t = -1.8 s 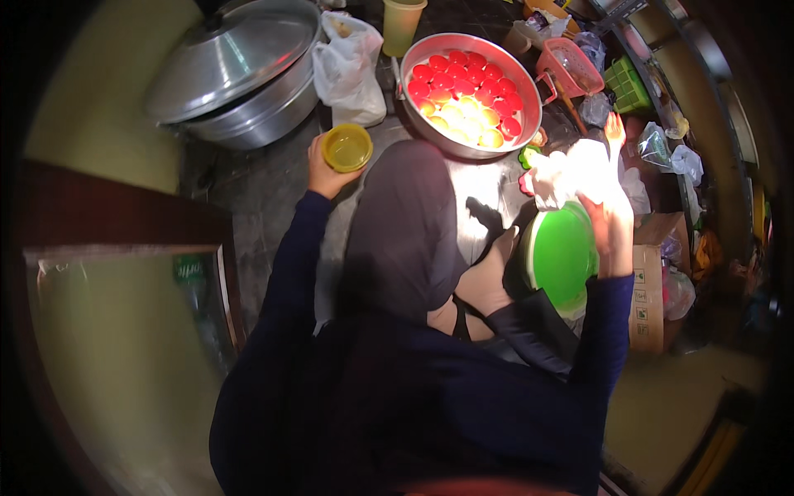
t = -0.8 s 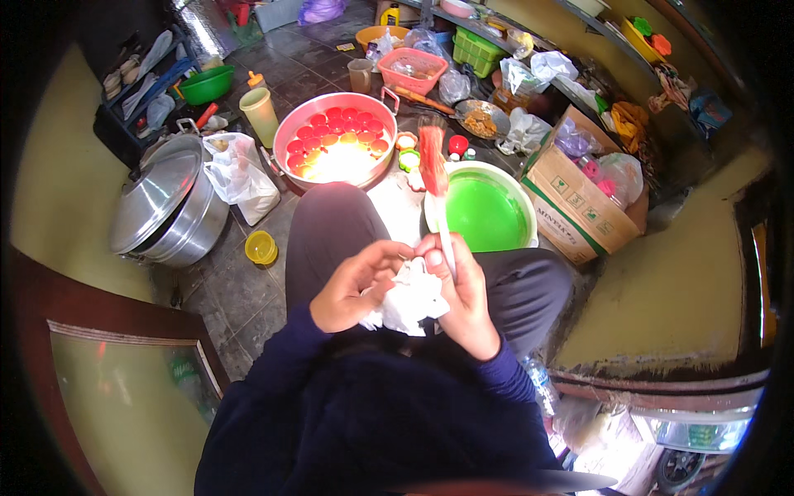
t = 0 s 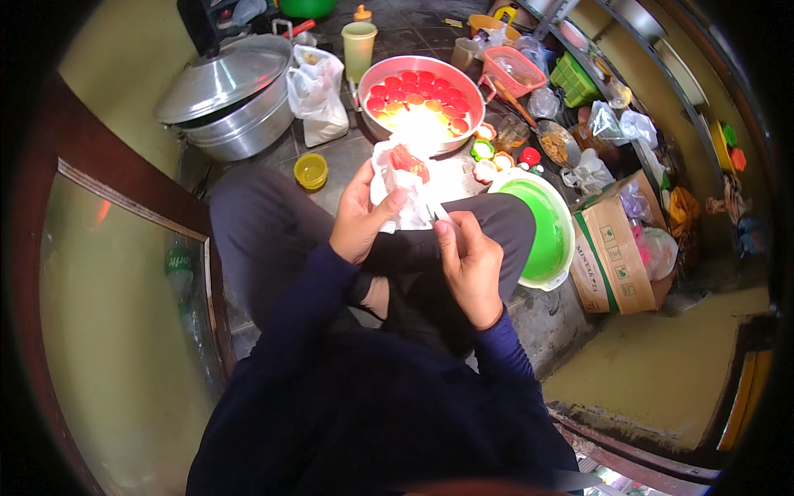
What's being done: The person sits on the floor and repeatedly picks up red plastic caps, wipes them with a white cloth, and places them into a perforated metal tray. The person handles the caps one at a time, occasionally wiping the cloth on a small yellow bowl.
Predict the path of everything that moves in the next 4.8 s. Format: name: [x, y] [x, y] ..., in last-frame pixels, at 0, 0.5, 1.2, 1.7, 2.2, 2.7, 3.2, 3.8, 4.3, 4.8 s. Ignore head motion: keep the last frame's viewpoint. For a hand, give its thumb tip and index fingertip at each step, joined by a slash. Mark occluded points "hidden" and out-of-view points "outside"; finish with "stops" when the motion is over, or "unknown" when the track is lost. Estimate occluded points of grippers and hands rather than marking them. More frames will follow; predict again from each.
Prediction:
white cloth: [399, 192] [353, 185] [349, 178] [341, 177] [325, 171] [337, 186] [330, 184] [337, 184] [340, 174] [331, 185]
red silicone brush with clear handle: [424, 190] [373, 216] [369, 193] [369, 195] [368, 188] [363, 195] [355, 188] [348, 177] [351, 173] [350, 187]
left hand: [405, 191]/[401, 156] [347, 168]/[358, 166] [328, 158]/[348, 161] [347, 172]/[349, 166] [299, 164]/[322, 155] [340, 176]/[342, 177] [332, 175]/[335, 169] [302, 171]/[326, 162] [326, 177]/[329, 160] [319, 174]/[333, 172]
right hand: [442, 223]/[449, 221] [374, 229]/[381, 228] [380, 210]/[383, 213] [379, 207]/[382, 209] [378, 205]/[379, 212] [372, 203]/[376, 203] [367, 200]/[368, 201] [367, 190]/[366, 177] [370, 188]/[365, 172] [366, 201]/[362, 186]

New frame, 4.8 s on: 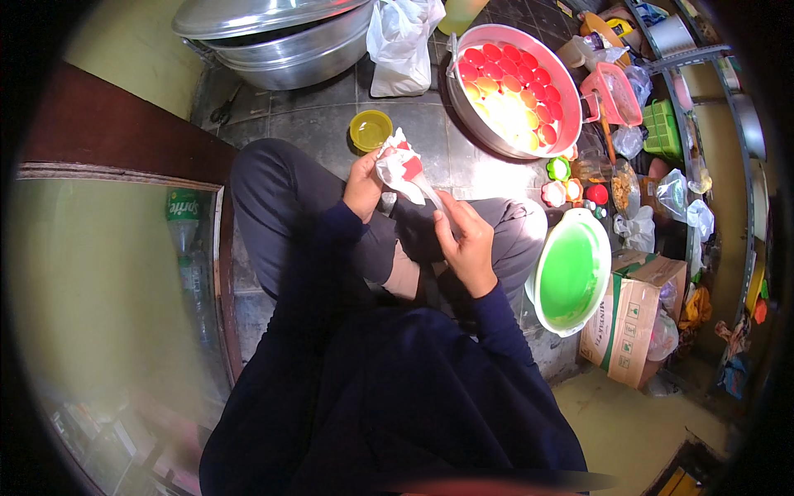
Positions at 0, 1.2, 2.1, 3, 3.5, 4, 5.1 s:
white cloth: [397, 167] [391, 162] [396, 164] [411, 166] stops
red silicone brush with clear handle: [426, 187] [430, 194] [516, 158] [519, 64] [466, 126] [426, 142] [386, 128]
red plastic cap: hidden hidden hidden hidden [415, 150] [335, 94] [340, 89]
left hand: [387, 151]/[403, 149] [398, 158]/[405, 151] [408, 159]/[408, 148] [432, 144]/[434, 121] [412, 142]/[420, 130] [308, 80]/[345, 85] [315, 81]/[341, 75]
right hand: [441, 212]/[442, 193] [443, 215]/[445, 197] [502, 179]/[501, 175] [505, 85]/[506, 87] [445, 144]/[454, 137] [438, 156]/[444, 148] [401, 126]/[405, 122]

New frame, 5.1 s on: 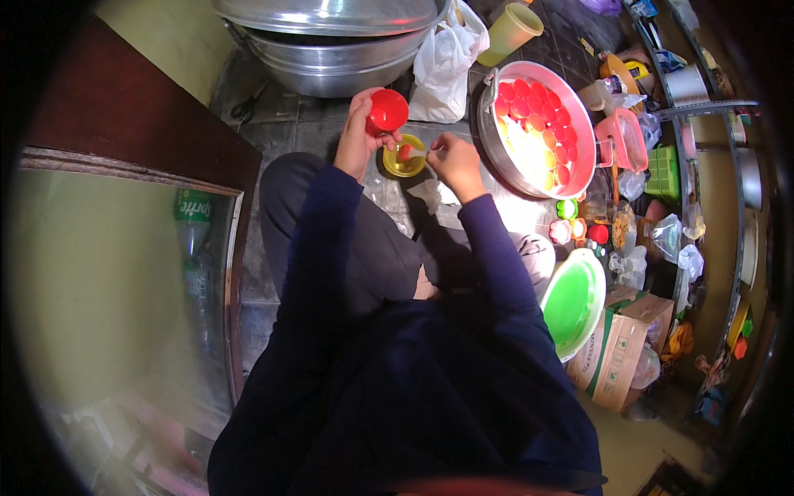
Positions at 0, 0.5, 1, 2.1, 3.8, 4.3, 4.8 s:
red silicone brush with clear handle: [417, 153] [450, 119] [420, 124] [443, 122] [425, 133] [437, 125] [442, 119]
red plastic cap: [386, 110] [393, 116] [397, 121] stops
left hand: [362, 98]/[386, 95] [367, 102]/[394, 97] [372, 108]/[396, 101] [391, 126]/[395, 100] [380, 110]/[404, 104] [393, 127]/[398, 97] [384, 127]/[395, 97]
right hand: [432, 153]/[436, 150] [497, 117]/[491, 111] [418, 117]/[425, 107] [461, 98]/[465, 101] [431, 131]/[438, 120] [462, 117]/[464, 115] [470, 107]/[463, 112]

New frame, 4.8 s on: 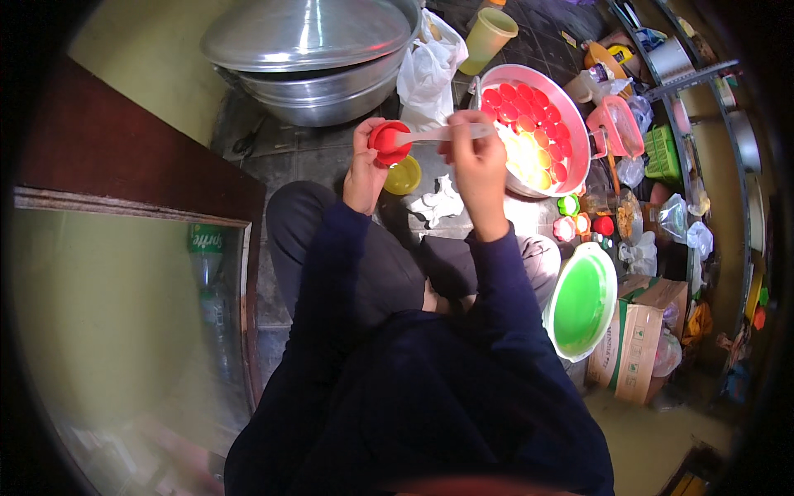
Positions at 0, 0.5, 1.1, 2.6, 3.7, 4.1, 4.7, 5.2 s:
red silicone brush with clear handle: [424, 135] [426, 168] hidden hidden [414, 170] [445, 162] [412, 162] [407, 161]
red plastic cap: [390, 141] [400, 134] hidden [494, 201] stops
red plastic cap: hidden [498, 114] hidden [490, 119] [453, 144] [378, 159] [393, 161] [392, 161]
left hand: [373, 149]/[381, 119] [381, 124]/[397, 112] [491, 114]/[493, 112] [491, 123]/[488, 115] [447, 158]/[436, 117] [388, 175]/[378, 140] [398, 176]/[395, 143] [397, 176]/[395, 144]
right hand: [448, 120]/[444, 125] [438, 167]/[440, 161] [401, 195]/[401, 174] [402, 183]/[402, 176] [420, 176]/[419, 173] [478, 160]/[468, 158] [419, 157]/[421, 152] [411, 154]/[414, 148]

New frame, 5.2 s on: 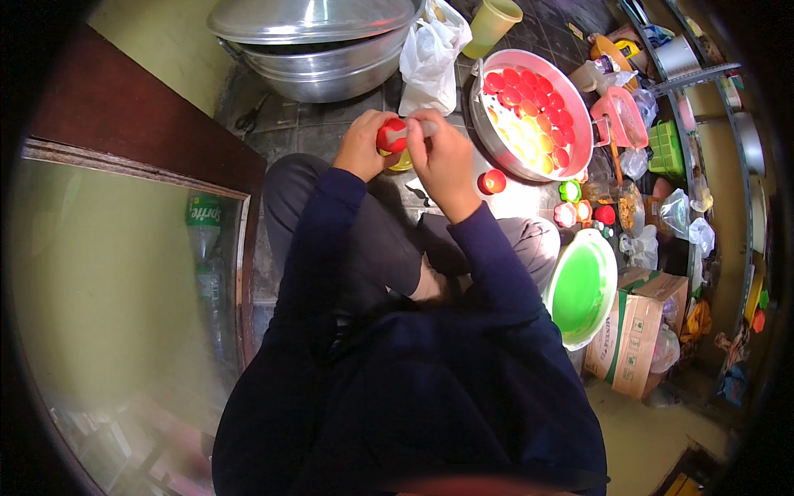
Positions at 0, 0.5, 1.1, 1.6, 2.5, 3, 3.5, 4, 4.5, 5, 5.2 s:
red silicone brush with clear handle: [407, 133] [423, 120] [417, 127] [420, 123] [422, 132] [512, 180] [508, 183] [513, 189] [497, 179] [486, 167] [486, 163]
red plastic cap: [493, 182] [493, 182] [493, 182] [493, 182] [493, 182] [493, 182] [492, 183] [488, 179] [467, 177] [453, 159] [449, 159]
red plastic cap: [392, 135] [390, 133] [392, 128] [391, 126] [400, 137] [471, 158] stops
left hand: [397, 151]/[396, 119] [397, 146]/[389, 116] [405, 148]/[393, 115] [406, 150]/[391, 110] [401, 155]/[402, 120] [463, 172]/[472, 143] [475, 196]/[490, 167] [474, 191]/[485, 163] [455, 186]/[464, 153] [453, 175]/[449, 140] [453, 176]/[445, 141]
right hand: [411, 125]/[413, 120] [434, 99]/[435, 101] [432, 119]/[432, 113] [429, 123]/[430, 116] [434, 124]/[437, 123] [530, 172]/[530, 174] [521, 174]/[520, 175] [521, 194]/[524, 190] [509, 171]/[509, 172] [513, 164]/[505, 162] [510, 162]/[503, 162]

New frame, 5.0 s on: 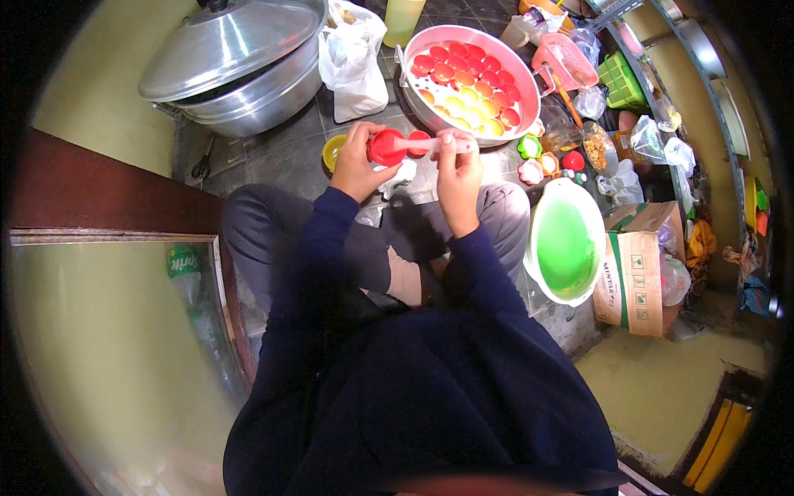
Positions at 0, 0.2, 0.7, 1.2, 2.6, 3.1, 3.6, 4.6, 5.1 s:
red silicone brush with clear handle: [419, 145] [419, 142] [505, 140] [487, 147] hidden [365, 155] [362, 124] [346, 113] [336, 116]
red plastic cap: [386, 148] [384, 149] [438, 167] [453, 166] stops
red plastic cap: [426, 98] [426, 98] [426, 98] [426, 98] [414, 106] [360, 80] [333, 129] [330, 130] [321, 130]
left hand: [396, 163]/[381, 131] [396, 164]/[378, 134] [434, 183]/[435, 150] [412, 176]/[422, 145] [416, 117]/[414, 106] [373, 98]/[368, 63] [344, 145]/[328, 110] [336, 142]/[323, 112] [343, 141]/[315, 112]
right hand: [445, 134]/[439, 135] [443, 133]/[436, 136] [525, 156]/[521, 149] [503, 163]/[501, 153] [367, 162]/[368, 156] [382, 150]/[376, 151] [388, 109]/[380, 112] [348, 95]/[353, 97] [357, 97]/[354, 101]

